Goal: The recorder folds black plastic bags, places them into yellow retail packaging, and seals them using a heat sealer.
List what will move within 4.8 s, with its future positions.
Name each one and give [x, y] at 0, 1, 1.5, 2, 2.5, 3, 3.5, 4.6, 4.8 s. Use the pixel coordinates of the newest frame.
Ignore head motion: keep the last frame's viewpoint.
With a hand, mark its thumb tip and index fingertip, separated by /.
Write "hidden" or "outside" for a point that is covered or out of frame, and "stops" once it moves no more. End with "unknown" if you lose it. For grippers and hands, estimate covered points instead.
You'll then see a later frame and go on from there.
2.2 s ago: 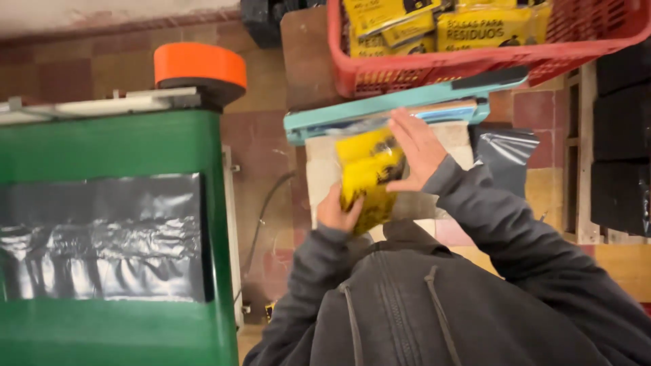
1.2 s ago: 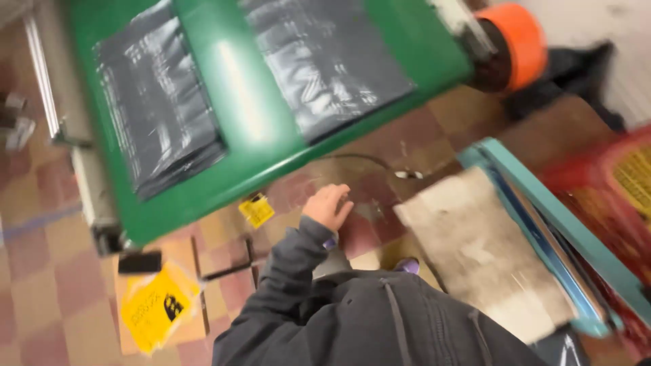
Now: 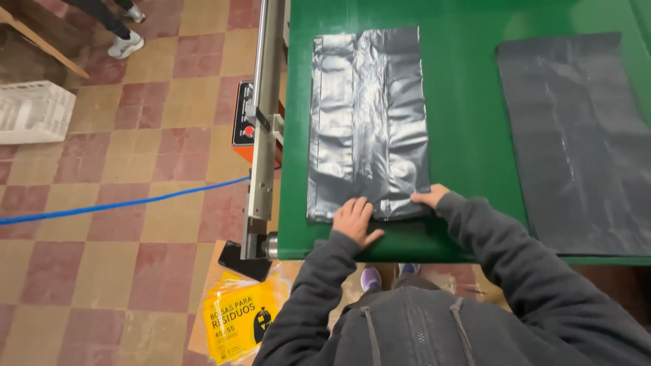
black plastic bag stack: [368, 124] [406, 116] [410, 135] [421, 139] [412, 152] [433, 185] [423, 181] stops
black plastic bag stack: [580, 142] [580, 142] [580, 142] [580, 142] [580, 142] [580, 142] [580, 142] [562, 142] [545, 147]
left hand: [377, 228]/[368, 208] [344, 146]/[341, 147] [345, 152]/[340, 156] [393, 142]/[386, 125] [372, 206]/[368, 191] [394, 180]/[388, 181] [539, 260]/[570, 221] [521, 142]/[511, 142] [510, 150]/[497, 148]
right hand: [411, 197]/[418, 201] [416, 82]/[420, 60] [465, 142]/[456, 133] [395, 148]/[399, 119] [420, 179]/[431, 145] [453, 212]/[449, 207] outside [650, 100]/outside [586, 85]/[598, 60]

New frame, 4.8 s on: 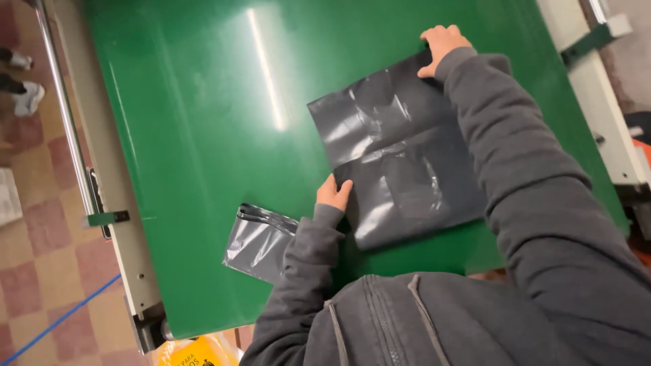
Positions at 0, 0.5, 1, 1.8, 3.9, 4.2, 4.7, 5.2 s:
black plastic bag stack: [402, 150] [408, 188] [428, 201] [431, 219] [404, 256] [439, 268] [440, 269] [401, 277]
yellow printed packaging sleeve: [198, 353] [198, 353] [198, 353] [198, 353] outside [272, 251] [369, 179] [365, 194]
left hand: [350, 182]/[344, 176] [352, 191]/[347, 196] [387, 195]/[378, 181] [412, 289]/[411, 277] outside [305, 273]/[305, 269] [389, 222]/[383, 216] [399, 245]/[402, 236]
right hand: [421, 74]/[425, 39] [464, 156]/[452, 146] [454, 239]/[463, 221] [424, 283]/[413, 260] [400, 268]/[402, 258] [462, 274]/[461, 258] [459, 279]/[458, 262] [408, 260]/[416, 246]

